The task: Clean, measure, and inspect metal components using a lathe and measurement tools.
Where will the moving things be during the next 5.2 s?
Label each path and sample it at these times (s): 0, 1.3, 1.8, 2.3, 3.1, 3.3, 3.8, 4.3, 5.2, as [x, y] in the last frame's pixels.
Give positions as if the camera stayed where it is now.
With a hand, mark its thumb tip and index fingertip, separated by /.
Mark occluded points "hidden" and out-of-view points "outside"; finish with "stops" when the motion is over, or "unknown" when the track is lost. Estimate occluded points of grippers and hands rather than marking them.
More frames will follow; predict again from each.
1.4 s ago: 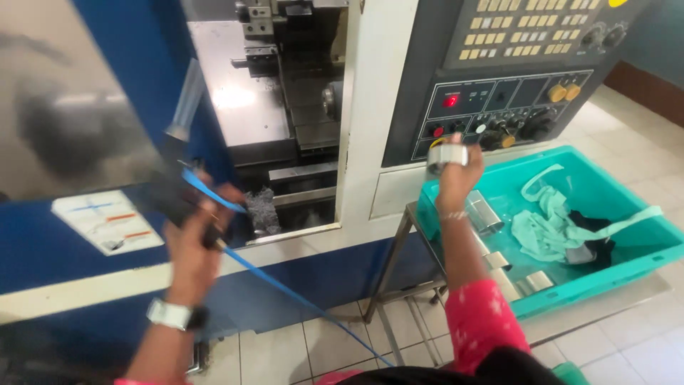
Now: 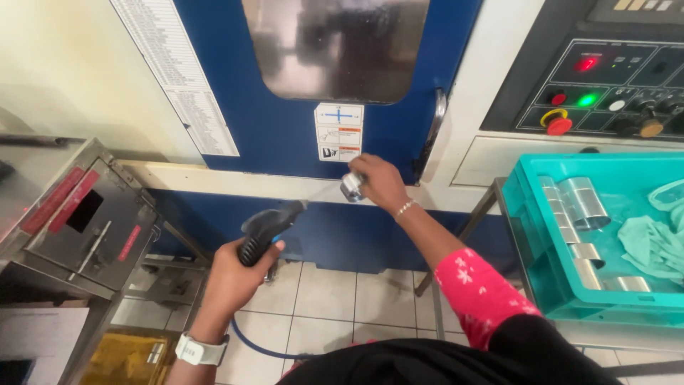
black air blow gun with blue hose: [273, 226] [295, 223] [306, 207] [301, 210] [309, 202] [314, 216] [303, 202] [291, 202] [255, 216]
shiny metal ring: [353, 187] [387, 186] [399, 184] [400, 195] [383, 186] [386, 183] [388, 178] [376, 169] [363, 189]
left hand: [281, 245]/[268, 261] [302, 242]/[285, 249] [311, 227]/[290, 238] [308, 228]/[295, 230] [316, 216]/[302, 215] [314, 228]/[299, 228] [311, 217]/[297, 217] [293, 219]/[280, 226] [259, 237]/[241, 244]
right hand: [351, 177]/[349, 167] [362, 159]/[373, 171] [374, 155]/[383, 169] [373, 170]/[384, 179] [385, 166]/[392, 169] [385, 180]/[396, 179] [390, 168]/[394, 171] [369, 157]/[373, 151] [364, 181]/[362, 180]

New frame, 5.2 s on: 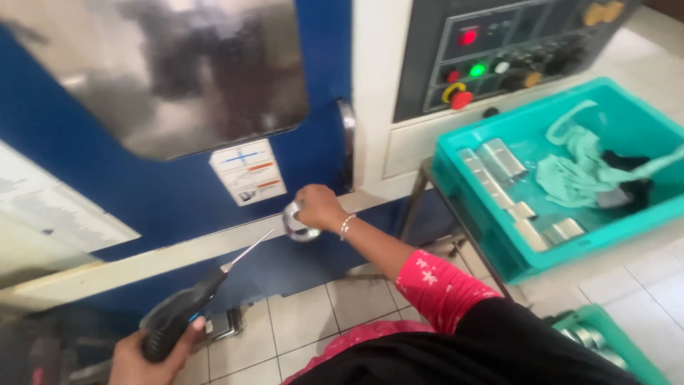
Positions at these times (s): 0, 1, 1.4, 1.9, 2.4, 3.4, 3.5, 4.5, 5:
black air blow gun with blue hose: [187, 307] [535, 242] stops
shiny metal ring: [299, 221] [403, 291] outside outside outside outside outside outside outside
left hand: [202, 329]/[182, 344] [440, 263]/[441, 224] outside outside outside outside outside outside outside
right hand: [297, 213]/[295, 213] [406, 276]/[391, 267] [93, 379]/outside outside outside outside outside outside outside

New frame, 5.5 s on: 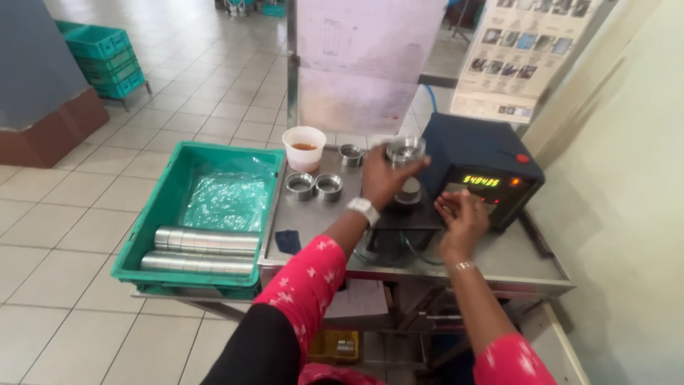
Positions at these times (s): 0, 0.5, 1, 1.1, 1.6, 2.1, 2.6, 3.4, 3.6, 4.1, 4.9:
shiny metal ring: [405, 152] [298, 208] hidden hidden hidden hidden hidden hidden hidden hidden hidden
left hand: [426, 170]/[393, 146] [305, 228]/[290, 195] [366, 230]/[360, 204] [431, 280]/[431, 255] unknown
right hand: [465, 192]/[458, 195] [587, 379]/[571, 381] outside unknown

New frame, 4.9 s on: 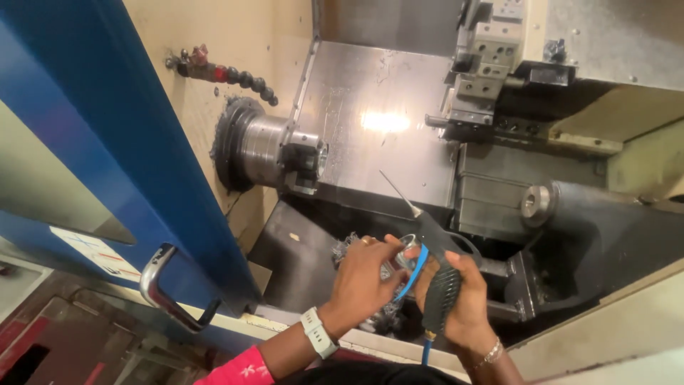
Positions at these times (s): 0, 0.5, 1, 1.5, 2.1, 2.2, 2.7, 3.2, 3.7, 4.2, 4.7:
black air blow gun with blue hose: [440, 262] [438, 283] [437, 318] [430, 291] [363, 197] [368, 186] [373, 183] [374, 179] [361, 196] [327, 214] [261, 265]
shiny metal ring: [408, 253] hidden hidden hidden hidden hidden hidden hidden hidden [361, 231] [363, 200]
shiny metal ring: [320, 160] [333, 182] [346, 203] [359, 225] [302, 249] [294, 255] [295, 257] [305, 257] [335, 244] hidden hidden
left hand: [404, 270]/[400, 249] [336, 180]/[330, 176] [355, 183]/[344, 178] [361, 224]/[361, 215] [313, 239]/[314, 234] [306, 243]/[307, 238] [305, 245]/[307, 241] [314, 241]/[316, 240] [360, 254]/[347, 231] [342, 240]/[334, 237] [287, 309]/[294, 297]
right hand: [454, 253]/[412, 255] [432, 282]/[416, 286] [425, 327]/[423, 335] [421, 291]/[413, 302] [352, 188]/[357, 210] [357, 179]/[358, 201] [362, 177]/[365, 200] [363, 175]/[365, 198] [348, 191]/[352, 211] [361, 204]/[348, 209] [358, 197]/[363, 188]

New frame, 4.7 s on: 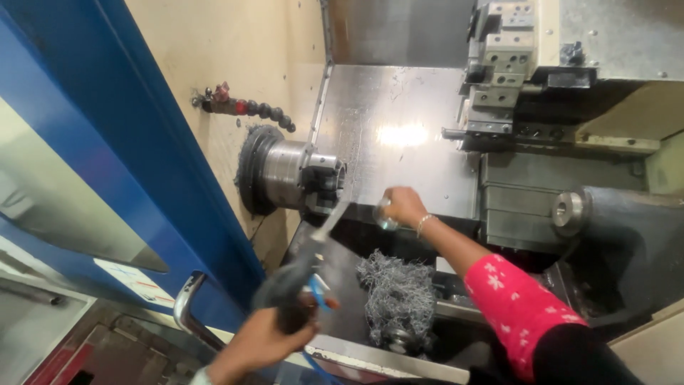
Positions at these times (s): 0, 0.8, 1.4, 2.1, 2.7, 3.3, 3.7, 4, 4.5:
black air blow gun with blue hose: [289, 286] [167, 259] [158, 263] [164, 264] [252, 265] [225, 252] [353, 273] outside outside
blue sliding lathe door with window: [118, 212] [118, 212] [118, 212] [118, 212] [114, 194] [185, 207] [276, 259] [302, 337] [421, 381]
shiny metal ring: [385, 215] [344, 181] [341, 178] [340, 183] hidden hidden hidden hidden hidden
shiny metal ring: hidden [237, 269] [233, 273] [239, 276] [293, 275] [291, 287] [406, 315] [402, 365] outside
left hand: [316, 329]/[322, 317] [213, 311]/[209, 282] [211, 315]/[208, 283] [217, 318]/[220, 286] [275, 321]/[276, 299] [274, 328]/[273, 295] [392, 345]/[391, 332] outside outside
right hand: [380, 212]/[384, 203] [345, 178]/[341, 187] [336, 178]/[345, 175] [336, 182]/[342, 175] [337, 175]/[345, 171] outside outside outside outside

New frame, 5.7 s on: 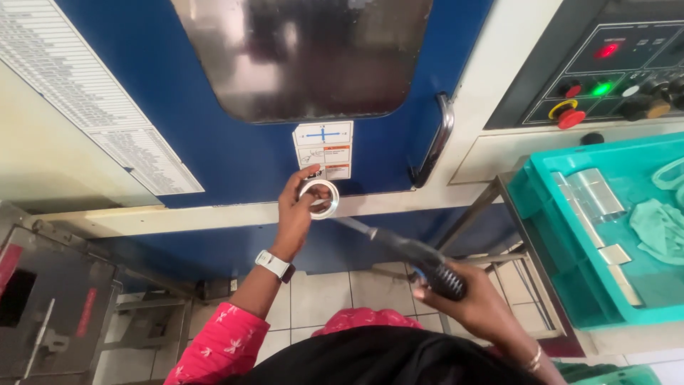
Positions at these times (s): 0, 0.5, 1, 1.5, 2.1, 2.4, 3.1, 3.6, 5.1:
black air blow gun with blue hose: [419, 259] [424, 258] [432, 240] [434, 246] [452, 260] [469, 282] [570, 228] hidden hidden
shiny metal ring: [318, 198] [313, 204] [309, 211] [310, 215] [336, 227] [355, 244] [240, 323] outside outside
left hand: [316, 196]/[319, 168] [312, 205]/[315, 183] [322, 205]/[319, 187] [320, 202]/[317, 191] [335, 223]/[350, 213] [353, 243]/[363, 227] [238, 339]/[228, 299] outside outside
right hand: [419, 294]/[427, 286] [418, 296]/[430, 290] [429, 279]/[438, 276] [433, 277]/[443, 274] [453, 302]/[464, 300] [475, 326]/[480, 319] [546, 255]/[555, 243] outside outside

